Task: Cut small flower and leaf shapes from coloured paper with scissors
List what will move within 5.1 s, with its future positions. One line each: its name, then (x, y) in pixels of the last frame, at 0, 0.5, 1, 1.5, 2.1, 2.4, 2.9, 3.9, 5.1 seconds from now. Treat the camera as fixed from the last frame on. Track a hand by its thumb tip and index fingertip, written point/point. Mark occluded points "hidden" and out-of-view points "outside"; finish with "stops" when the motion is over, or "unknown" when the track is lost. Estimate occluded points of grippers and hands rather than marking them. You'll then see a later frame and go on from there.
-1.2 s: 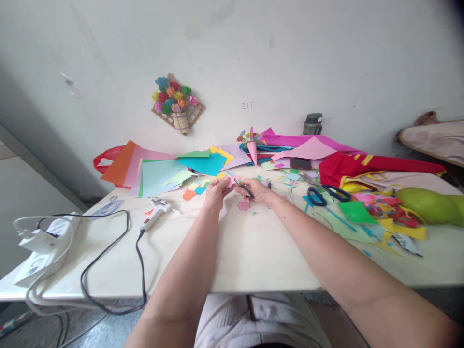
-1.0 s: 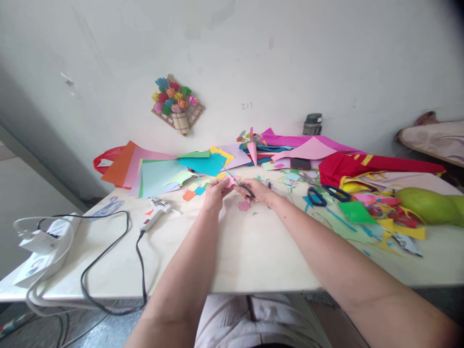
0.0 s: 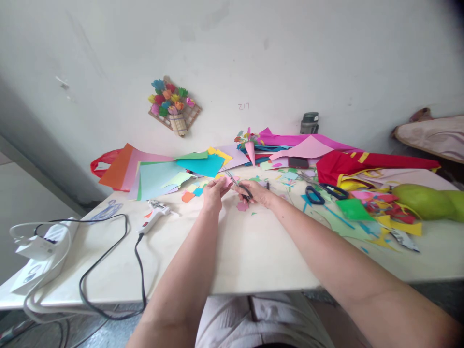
black-handled scissors: (239, 186) (239, 185) (239, 185) (239, 186) (240, 184) (239, 184) (245, 176) (260, 167) (270, 165)
left hand: (227, 177)/(222, 184) (227, 177)/(223, 183) (226, 177)/(222, 183) (227, 177)/(222, 184) (225, 176)/(222, 181) (224, 176)/(222, 178) (226, 179)/(225, 180) (223, 180)/(228, 180) (244, 206)/(235, 199)
right hand: (232, 188)/(237, 193) (232, 188)/(238, 193) (231, 188)/(238, 193) (232, 189)/(238, 194) (232, 188)/(238, 193) (232, 188)/(238, 193) (234, 185)/(241, 180) (253, 174)/(256, 167) (266, 174)/(266, 168)

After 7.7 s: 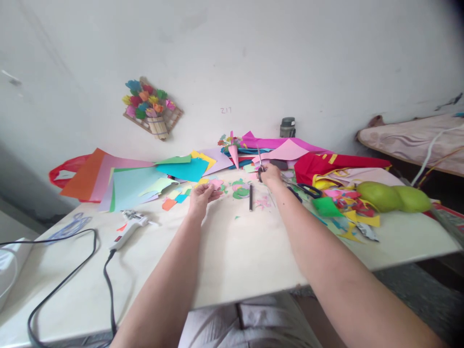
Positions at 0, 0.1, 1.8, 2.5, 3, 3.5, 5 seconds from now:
black-handled scissors: hidden hidden hidden (261, 170) (260, 170) (259, 169) (243, 179)
left hand: (216, 183)/(213, 188) (218, 185)/(215, 188) (203, 186)/(202, 187) (204, 192)/(204, 190) (208, 194)/(207, 192) (212, 195)/(211, 192) (223, 195)/(225, 194)

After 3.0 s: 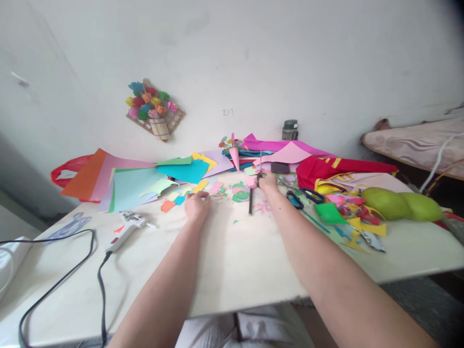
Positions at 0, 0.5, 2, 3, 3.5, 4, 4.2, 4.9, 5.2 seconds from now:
black-handled scissors: (261, 172) (260, 172) (243, 182) (255, 173) (254, 172) (248, 181) (244, 185) (243, 178) (240, 178)
black pencil: (251, 201) (251, 201) (251, 201) (251, 201) (251, 201) (251, 201) (255, 206) (255, 214) (255, 214)
stack of green paper circles: (241, 196) (241, 196) (241, 196) (237, 201) (234, 205) stops
left hand: (208, 197)/(207, 195) (211, 197)/(210, 194) (222, 198)/(224, 197) (241, 197)/(237, 192) (236, 197)/(232, 193) (233, 189)/(227, 183) (231, 188)/(226, 183) (229, 188)/(224, 180) (231, 189)/(226, 179)

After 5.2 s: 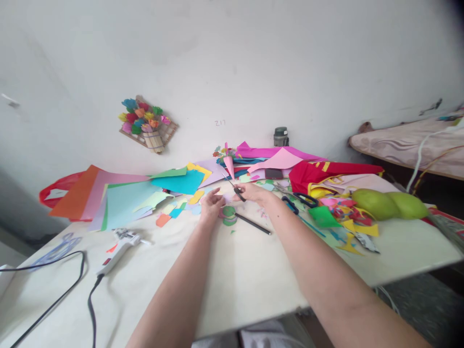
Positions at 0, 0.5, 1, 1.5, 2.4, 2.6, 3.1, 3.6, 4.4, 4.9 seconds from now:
black-handled scissors: (235, 188) (234, 184) (252, 179) (254, 179) (229, 193) stops
black pencil: (253, 223) (253, 223) (253, 223) (253, 223) (253, 223) (250, 226) (243, 241) stops
left hand: (227, 198)/(221, 189) (230, 197)/(223, 188) (231, 211)/(225, 205) (229, 213)/(223, 208) (223, 201)/(219, 204) (224, 201)/(219, 204) (228, 204)/(223, 207) (194, 199)/(190, 198) (185, 201)/(174, 200) (179, 200)/(172, 196)
right hand: (231, 198)/(230, 194) (234, 195)/(232, 184) (251, 189)/(250, 181) (253, 187)/(252, 180) (230, 203)/(227, 196) (230, 204)/(226, 197) (229, 204)/(227, 195) (232, 201)/(230, 195) stops

